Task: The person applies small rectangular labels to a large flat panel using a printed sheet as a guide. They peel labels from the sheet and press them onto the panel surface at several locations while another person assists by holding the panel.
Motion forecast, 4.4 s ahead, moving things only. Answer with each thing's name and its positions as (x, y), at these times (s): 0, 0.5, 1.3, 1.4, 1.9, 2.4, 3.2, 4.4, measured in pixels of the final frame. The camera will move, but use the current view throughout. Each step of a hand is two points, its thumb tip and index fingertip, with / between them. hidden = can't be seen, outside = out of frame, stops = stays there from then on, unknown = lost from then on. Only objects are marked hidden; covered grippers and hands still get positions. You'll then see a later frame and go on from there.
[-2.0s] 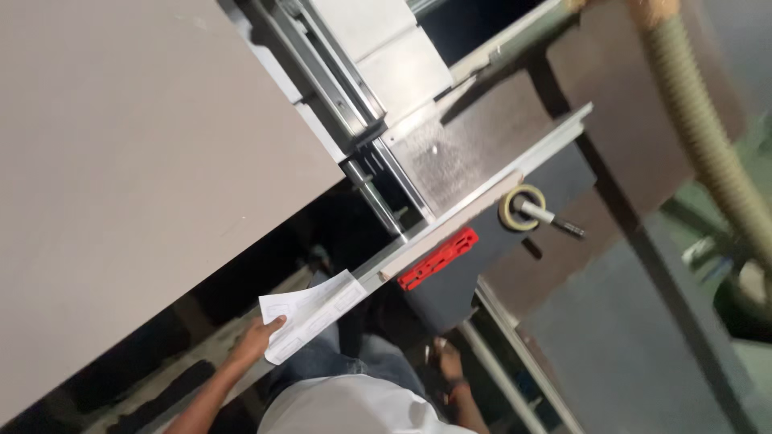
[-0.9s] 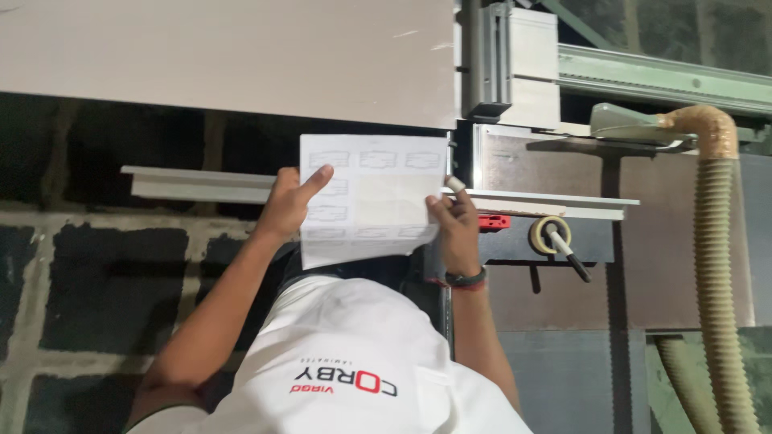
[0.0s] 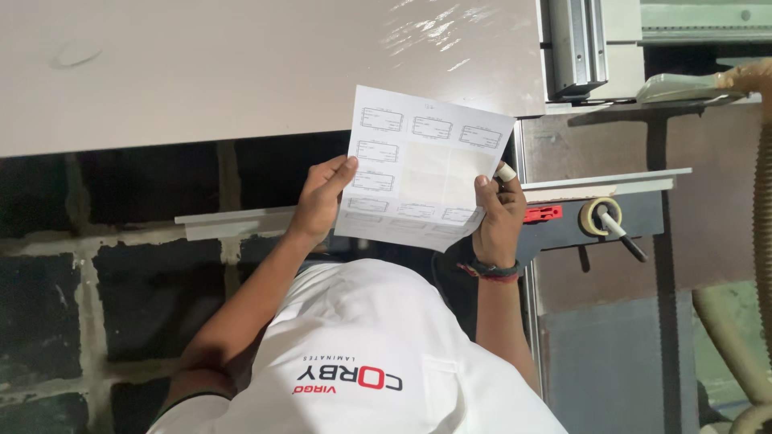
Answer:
white printed label sheet: (422, 169) (408, 159) (393, 169) (389, 171) (332, 217) (343, 220) (236, 210) (235, 192)
small white label: (374, 181) (360, 167) (347, 172) (344, 179) (320, 190) (333, 193) (401, 145) (369, 123)
left hand: (354, 157)/(378, 168) (342, 143)/(366, 153) (314, 147)/(333, 173) (317, 156)/(337, 169) (324, 170)/(341, 185) (334, 178)/(338, 203) (172, 194)/(188, 200) (175, 169)/(187, 195)
right hand: (481, 177)/(484, 160) (469, 170)/(473, 155) (457, 171)/(462, 157) (453, 169)/(460, 153) (326, 198)/(332, 171) (333, 192)/(337, 185) (416, 129)/(410, 126) (359, 110)/(374, 106)

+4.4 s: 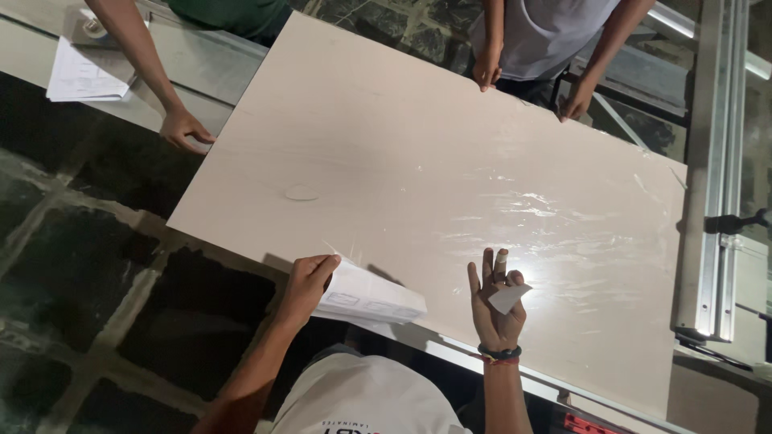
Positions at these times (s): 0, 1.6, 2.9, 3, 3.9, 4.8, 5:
white printed label sheet: (368, 295) (280, 329) (313, 313) (310, 311) (317, 319) (336, 319) (339, 315)
small white label: (508, 297) (435, 191) (472, 276) (471, 278) (424, 228) (471, 291) (471, 291)
left hand: (336, 258)/(332, 280) (241, 292)/(243, 292) (277, 275)/(272, 288) (275, 274)/(270, 287) (279, 282)/(270, 310) (295, 288)/(295, 307) (299, 287)/(306, 295)
right hand: (502, 282)/(519, 287) (441, 190)/(460, 180) (477, 276)/(478, 278) (476, 278)/(478, 279) (428, 227)/(430, 221) (475, 285)/(480, 288) (473, 287)/(491, 287)

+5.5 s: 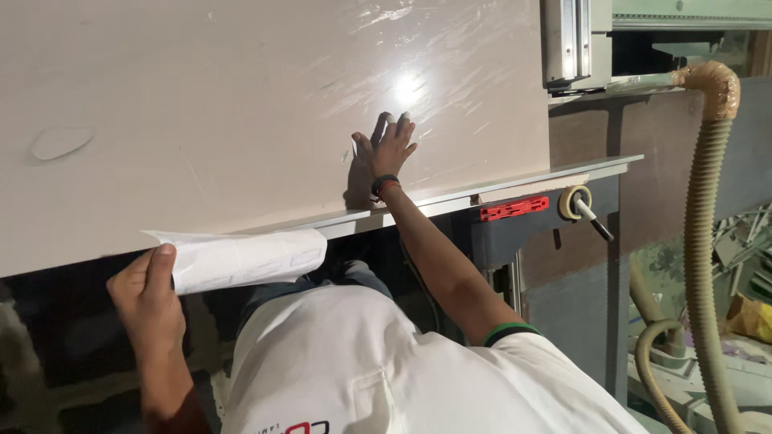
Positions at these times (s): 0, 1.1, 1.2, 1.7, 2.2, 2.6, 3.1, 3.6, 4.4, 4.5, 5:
white printed label sheet: (244, 259) (262, 247) (254, 250) (249, 255) (225, 261) (222, 251) (352, 223) (487, 284) (551, 329) (563, 335) (540, 365)
large beige laminated panel: (271, 115) (271, 115) (271, 115) (271, 115) (271, 115) (271, 115) (271, 115) (388, 66) (537, 34) (555, 26) (654, 26)
small white label: (358, 148) (364, 151) (362, 151) (360, 150) (381, 149) (381, 149) (381, 149) (381, 149) hidden hidden hidden
left hand: (167, 246)/(181, 278) (188, 234)/(200, 252) (179, 239)/(187, 261) (170, 237)/(188, 250) (140, 250)/(160, 263) (141, 243)/(161, 259) (296, 189)/(291, 212) (283, 187)/(304, 168) (438, 143)/(471, 136) (454, 139)/(489, 134) (587, 131)/(586, 128)
right hand: (348, 125)/(392, 102) (357, 132)/(396, 99) (356, 142)/(397, 103) (346, 140)/(389, 103) (354, 163)/(396, 117) (417, 143)/(444, 111) (429, 218)/(401, 203) (535, 306)/(539, 298) (567, 368)/(572, 364) (568, 368)/(573, 365) (540, 393)/(544, 388)

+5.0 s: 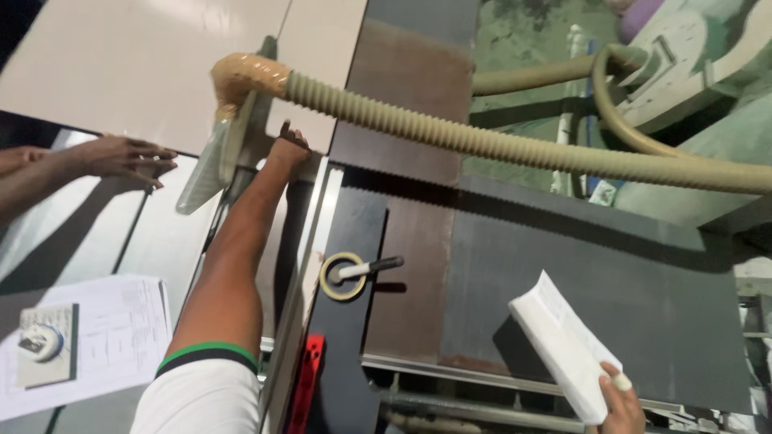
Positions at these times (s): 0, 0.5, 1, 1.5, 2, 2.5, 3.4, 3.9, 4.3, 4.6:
white printed label sheet: (567, 344) (559, 347) (460, 359) outside outside outside outside outside outside outside
large beige laminated panel: (181, 66) outside stops
left hand: (305, 154)/(304, 150) (300, 188)/(300, 173) (269, 428)/(264, 406) outside outside outside outside outside outside outside
right hand: (602, 378)/(599, 362) (592, 391)/(589, 376) (506, 372)/(502, 356) outside outside outside outside outside outside/(402, 422) outside

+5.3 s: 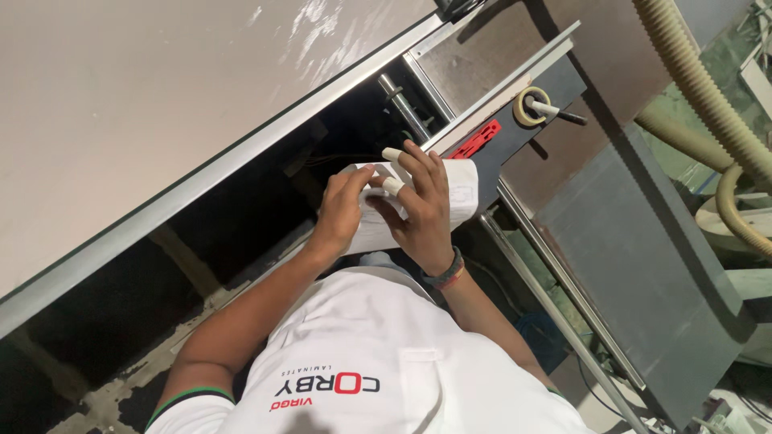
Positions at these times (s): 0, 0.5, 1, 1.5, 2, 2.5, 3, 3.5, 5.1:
white printed label sheet: (404, 205) (391, 212) (376, 206) (380, 203) (365, 179) (329, 157) (268, 149) (288, 170) (131, 403)
small white label: hidden hidden hidden hidden hidden (301, 155) (291, 169) (297, 176) (276, 165)
left hand: (366, 166)/(387, 183) (360, 173)/(369, 197) (341, 166)/(352, 192) (316, 168)/(326, 195) (300, 155)/(318, 171) (286, 135)/(290, 180) (280, 145)/(290, 176) (285, 156)/(293, 188) outside
right hand: (371, 200)/(377, 183) (366, 201)/(368, 188) (346, 198)/(348, 183) (331, 198)/(328, 191) (316, 184)/(312, 164) (303, 170)/(297, 146) (296, 178)/(297, 157) (301, 183)/(294, 165) (278, 149)/(264, 135)

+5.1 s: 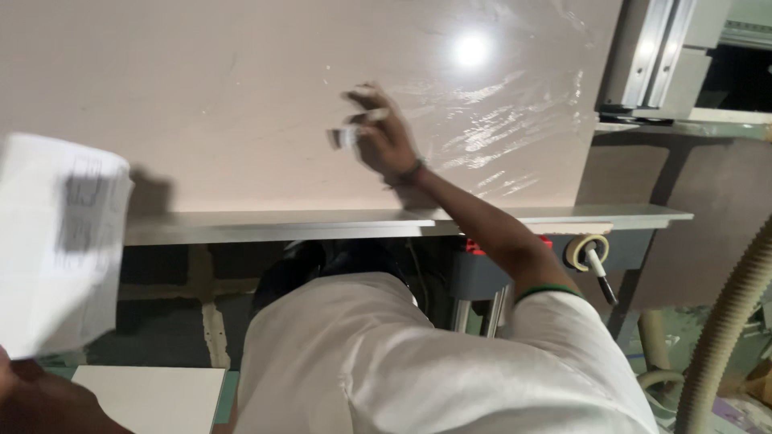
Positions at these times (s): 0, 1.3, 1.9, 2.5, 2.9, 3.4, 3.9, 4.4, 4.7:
white printed label sheet: (60, 241) (57, 195) (64, 191) (94, 166) (87, 167) (75, 150) (56, 152) (135, 65) (349, 137)
large beige laminated panel: (302, 102) (302, 102) (302, 102) (302, 102) (302, 102) (302, 102) (302, 102) (359, 149) (403, 132)
small white label: (346, 136) (382, 159) (383, 158) (386, 151) (387, 154) (387, 155) (412, 150) stops
left hand: (27, 353)/(28, 347) (31, 287)/(27, 274) (44, 296)/(41, 279) (77, 281)/(81, 266) (79, 271)/(89, 255) (42, 257)/(74, 253) (13, 247)/(55, 246) (89, 148)/(114, 173) (305, 179)/(292, 184)
right hand: (360, 126)/(358, 102) (385, 148)/(395, 149) (374, 134)/(408, 113) (388, 145)/(413, 105) (384, 129)/(426, 98) (369, 136)/(418, 89) (407, 172)/(438, 118) (501, 173)/(535, 159) (454, 252)/(468, 232)

